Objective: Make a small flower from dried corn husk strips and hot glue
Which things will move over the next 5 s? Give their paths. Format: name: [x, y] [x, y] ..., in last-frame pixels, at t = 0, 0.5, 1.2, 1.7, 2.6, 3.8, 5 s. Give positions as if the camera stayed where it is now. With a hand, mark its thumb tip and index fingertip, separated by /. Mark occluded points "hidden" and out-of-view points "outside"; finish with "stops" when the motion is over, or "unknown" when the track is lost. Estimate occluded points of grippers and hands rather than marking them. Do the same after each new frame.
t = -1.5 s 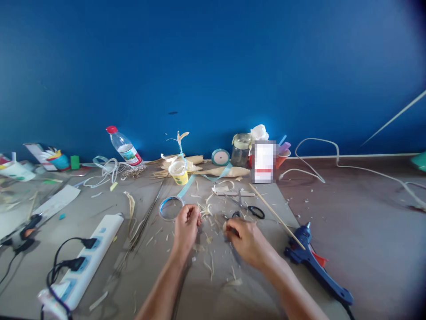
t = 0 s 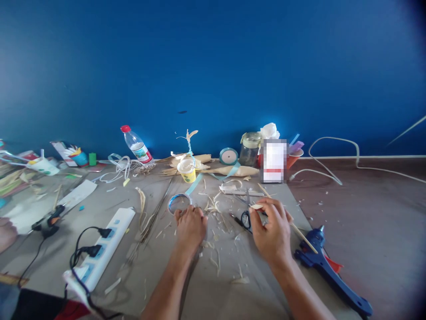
small pale corn husk petal bunch: [256, 206] [256, 205] [240, 217] hidden hidden [240, 209] [242, 207]
left hand: [202, 217]/[202, 219] [199, 208]/[200, 214] [207, 211]/[213, 213] [216, 221]/[222, 215] [216, 217]/[214, 217] [214, 211]/[213, 211] [233, 221]/[232, 225]
right hand: [254, 210]/[254, 211] [255, 208]/[255, 210] [240, 222]/[236, 222] [237, 227]/[231, 225] [239, 223]/[233, 221] [236, 212]/[234, 215] [239, 211]/[242, 214]

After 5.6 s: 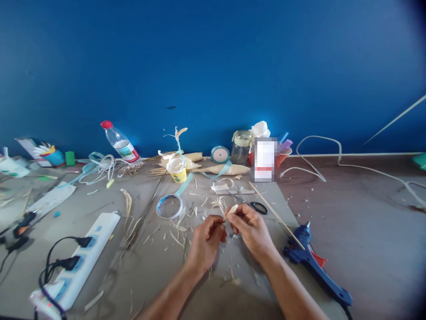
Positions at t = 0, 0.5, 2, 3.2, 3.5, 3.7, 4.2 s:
small pale corn husk petal bunch: [232, 210] [230, 213] [230, 212] [227, 212] stops
left hand: [226, 226]/[226, 226] [219, 219]/[222, 218] [227, 225]/[223, 226] [225, 222]/[222, 225] stops

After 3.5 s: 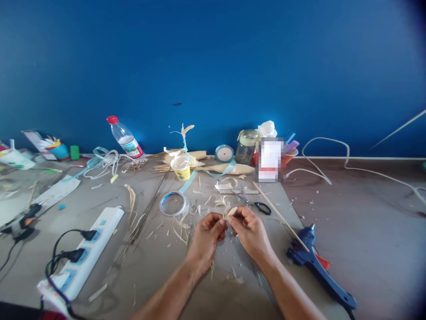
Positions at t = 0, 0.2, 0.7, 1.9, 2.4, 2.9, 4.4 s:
small pale corn husk petal bunch: [231, 212] [228, 212] [230, 213] [223, 216] stops
left hand: [228, 219]/[225, 224] [227, 218]/[225, 224] [229, 220]/[226, 227] [219, 214]/[223, 221] [224, 218]/[223, 220] stops

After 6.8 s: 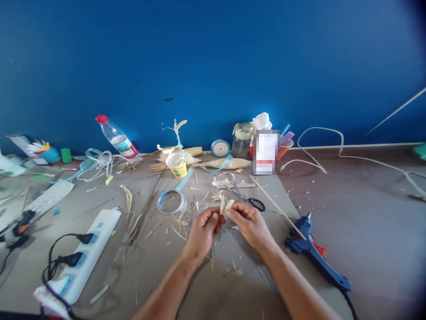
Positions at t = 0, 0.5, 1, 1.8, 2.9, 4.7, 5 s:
small pale corn husk petal bunch: [226, 205] [225, 205] [225, 207] [225, 206] [200, 196] stops
blue hot glue gun: [311, 252] [311, 252] [311, 252] [311, 252] [311, 252] hidden [235, 223]
left hand: [219, 214]/[225, 218] [221, 216]/[222, 218] [225, 217]/[223, 215] [223, 215]/[220, 215] [201, 203]/[198, 200] [201, 204]/[204, 203] [202, 205]/[204, 204]
right hand: [227, 211]/[230, 219] [227, 210]/[232, 219] [227, 211]/[232, 219] [224, 211]/[228, 220] [321, 244]/[315, 229] unknown

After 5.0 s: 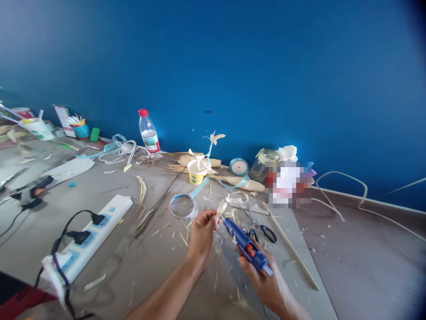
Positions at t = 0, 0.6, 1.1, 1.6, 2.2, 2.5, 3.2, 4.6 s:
small pale corn husk petal bunch: [222, 207] [221, 207] [222, 208] [221, 209] [221, 208] [221, 209] [221, 209] [229, 216]
blue hot glue gun: [246, 245] [246, 244] [244, 245] [241, 251] [243, 250] [246, 247] hidden [296, 279]
left hand: [218, 216]/[220, 216] [219, 217]/[220, 216] [223, 217]/[222, 218] [223, 217]/[220, 218] [222, 216]/[220, 217] [222, 217]/[220, 219] [223, 217]/[220, 218] [230, 222]/[227, 223]

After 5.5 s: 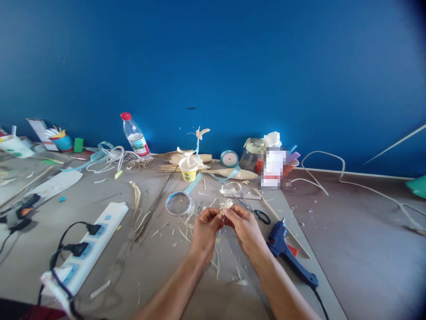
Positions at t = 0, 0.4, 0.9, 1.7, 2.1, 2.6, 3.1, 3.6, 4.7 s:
right hand: [224, 209]/[226, 218] [227, 209]/[232, 217] [227, 209]/[229, 217] [224, 214]/[223, 217] [222, 214]/[223, 217] [223, 215]/[222, 218] [226, 215]/[227, 219] [222, 211]/[220, 211] [234, 202]/[225, 204]

